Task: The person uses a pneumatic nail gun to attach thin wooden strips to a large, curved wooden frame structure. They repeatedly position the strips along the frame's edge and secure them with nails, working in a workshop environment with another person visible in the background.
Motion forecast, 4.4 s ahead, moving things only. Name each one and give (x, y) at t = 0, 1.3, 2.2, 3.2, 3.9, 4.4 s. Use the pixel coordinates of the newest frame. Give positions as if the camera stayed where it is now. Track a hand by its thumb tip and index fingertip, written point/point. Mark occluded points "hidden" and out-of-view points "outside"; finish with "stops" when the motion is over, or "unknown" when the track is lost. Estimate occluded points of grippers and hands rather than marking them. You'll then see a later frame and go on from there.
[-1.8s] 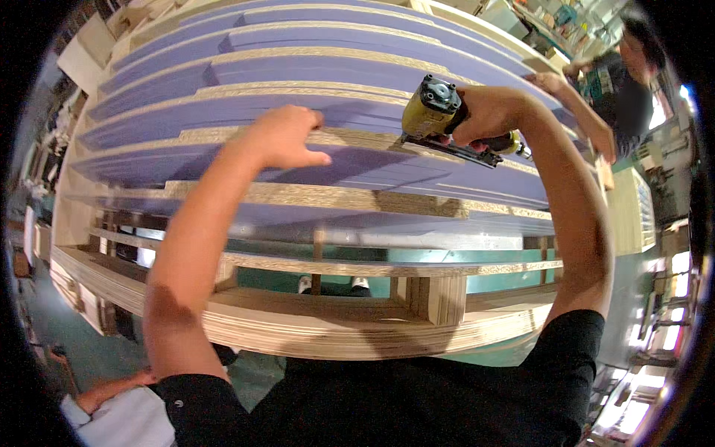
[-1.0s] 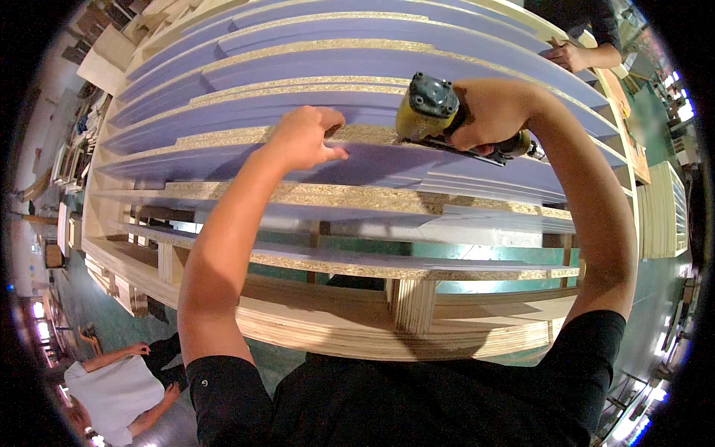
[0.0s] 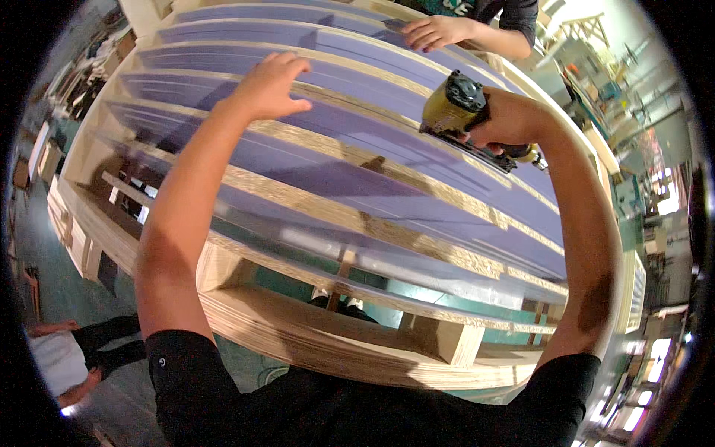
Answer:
yellow pneumatic nail gun: (458, 112) (381, 80) (509, 148) (513, 155) (537, 371) outside
left hand: (310, 107)/(311, 76) (295, 104)/(294, 82) (423, 156)/(426, 132) (422, 157)/(422, 131) (389, 232)/(396, 221) (349, 411)/(340, 405)
right hand: (476, 145)/(463, 135) (395, 109)/(392, 104) (518, 174)/(513, 167) (520, 181)/(520, 178) (531, 392)/(548, 357) outside

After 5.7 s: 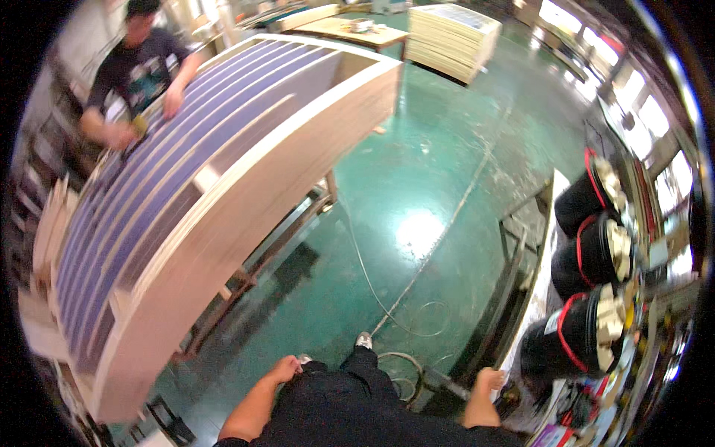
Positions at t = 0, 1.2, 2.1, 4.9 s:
left hand: (299, 362)/(299, 366) (214, 444)/(218, 441) outside unknown
right hand: (493, 370)/(503, 372) (201, 436)/(203, 436) (161, 433)/(160, 431) (118, 442)/(106, 430)

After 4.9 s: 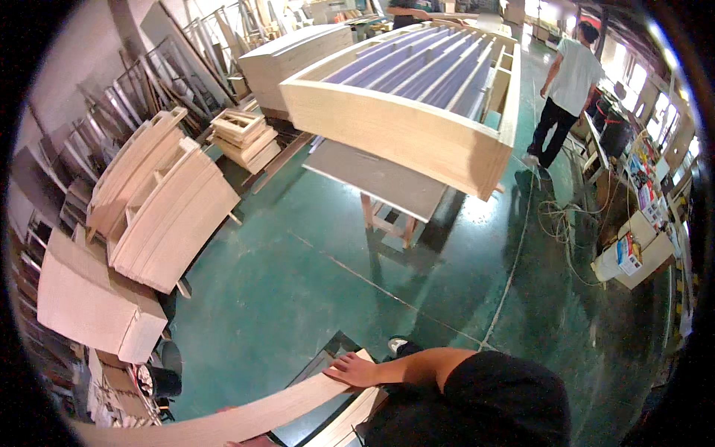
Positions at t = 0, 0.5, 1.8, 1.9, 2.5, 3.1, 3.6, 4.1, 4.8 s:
long plywood beam: (263, 419) (347, 182) (520, 76) (518, 75) (521, 79) (518, 97) stops
long plywood beam: (255, 413) (582, 140) (526, 68) (523, 66) (528, 67) (519, 58) (484, 43) (469, 34) (442, 30)
left hand: (226, 429)/(221, 418) (404, 351)/(348, 332) (526, 93)/(510, 77) (524, 90)/(509, 75) (520, 94)/(504, 80) (526, 69)/(511, 55) (477, 66)/(460, 52) (455, 60)/(439, 49) (447, 53)/(438, 42)
right hand: (343, 392)/(322, 369) (395, 149)/(434, 75) (515, 65)/(512, 76) (513, 63)/(508, 75) (518, 70)/(515, 64) (522, 54)/(518, 49) (472, 58)/(462, 40) (448, 52)/(438, 39) (416, 43)/(405, 35)

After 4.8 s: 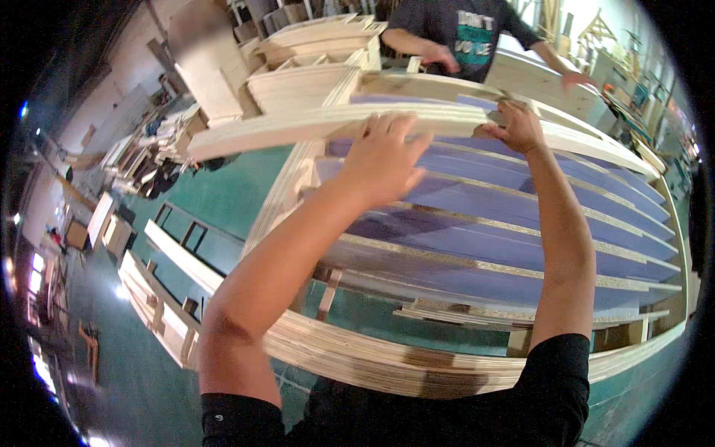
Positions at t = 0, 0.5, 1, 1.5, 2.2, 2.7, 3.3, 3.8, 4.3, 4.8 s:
long plywood beam: (447, 372) (447, 372) (383, 364) (451, 343) (507, 361) (519, 362) stops
long plywood beam: (447, 120) (476, 93) (619, 200) stops
left hand: (421, 170)/(424, 137) (228, 325)/(211, 310) (237, 338)/(205, 302) (272, 336)/(234, 294) (248, 311)/(222, 284) (218, 304)/(235, 281) (234, 310)/(224, 287) (242, 305)/(225, 281) (248, 289)/(226, 272) (252, 304)/(230, 277)
right hand: (481, 128)/(500, 108) (474, 100)/(476, 91) (460, 272)/(448, 224) (456, 390)/(473, 351) (412, 373)/(427, 338) (414, 376)/(429, 338) (416, 374)/(429, 337) (421, 377)/(435, 344) (418, 377)/(434, 346) (426, 379)/(438, 345)

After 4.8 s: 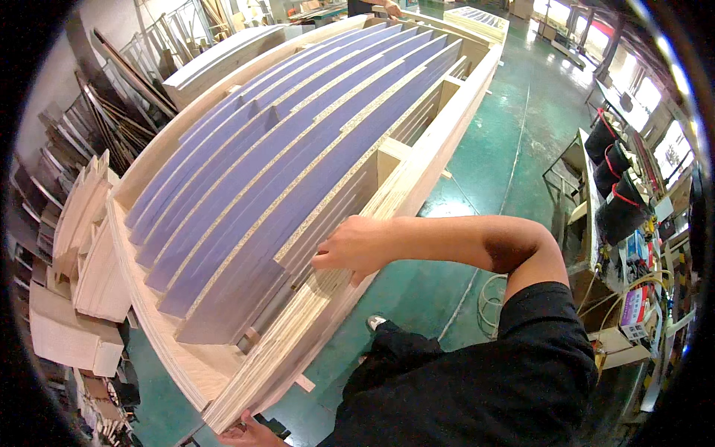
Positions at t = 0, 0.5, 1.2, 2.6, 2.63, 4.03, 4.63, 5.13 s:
yellow pneumatic nail gun: hidden hidden hidden (506, 287) (496, 290) (328, 443) outside outside
long plywood beam: (393, 196) (392, 195) (305, 163) (305, 163) (305, 163) (280, 345) (312, 322) (303, 322)
left hand: (243, 411)/(214, 418) (246, 408)/(224, 409) (363, 336)/(341, 333) (401, 389)/(398, 389) (386, 393)/(384, 393) (265, 402)/(279, 363) (260, 373)/(269, 337) (270, 371)/(279, 336)
right hand: (357, 283)/(326, 261) (356, 285)/(323, 263) (441, 286)/(433, 271) (507, 294)/(507, 291) (502, 296)/(501, 294) outside/(338, 443) outside outside

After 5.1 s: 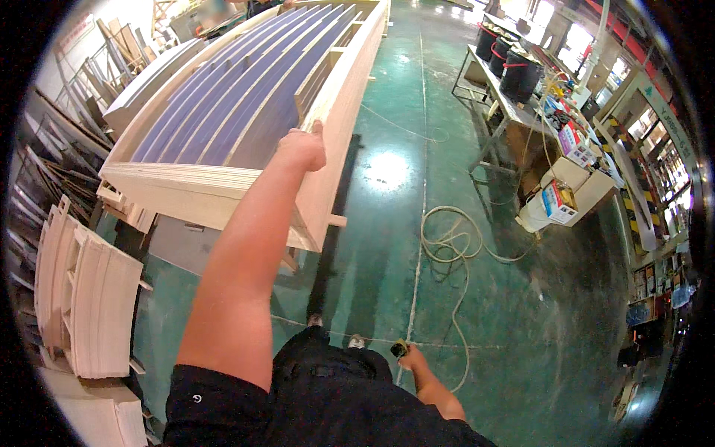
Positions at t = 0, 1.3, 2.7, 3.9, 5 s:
yellow pneumatic nail gun: (400, 350) (341, 242) (307, 199) (330, 216) (300, 207)
long plywood beam: (335, 84) (304, 114) (306, 112) (299, 139) (297, 109)
left hand: (316, 146)/(316, 118) (274, 209)/(288, 180) (287, 192)/(319, 168) (284, 206)/(283, 184) (283, 189)/(311, 170)
right hand: (398, 360)/(408, 347) (318, 242)/(333, 242) (288, 207)/(300, 211) (306, 218)/(317, 225) (276, 217)/(300, 203)

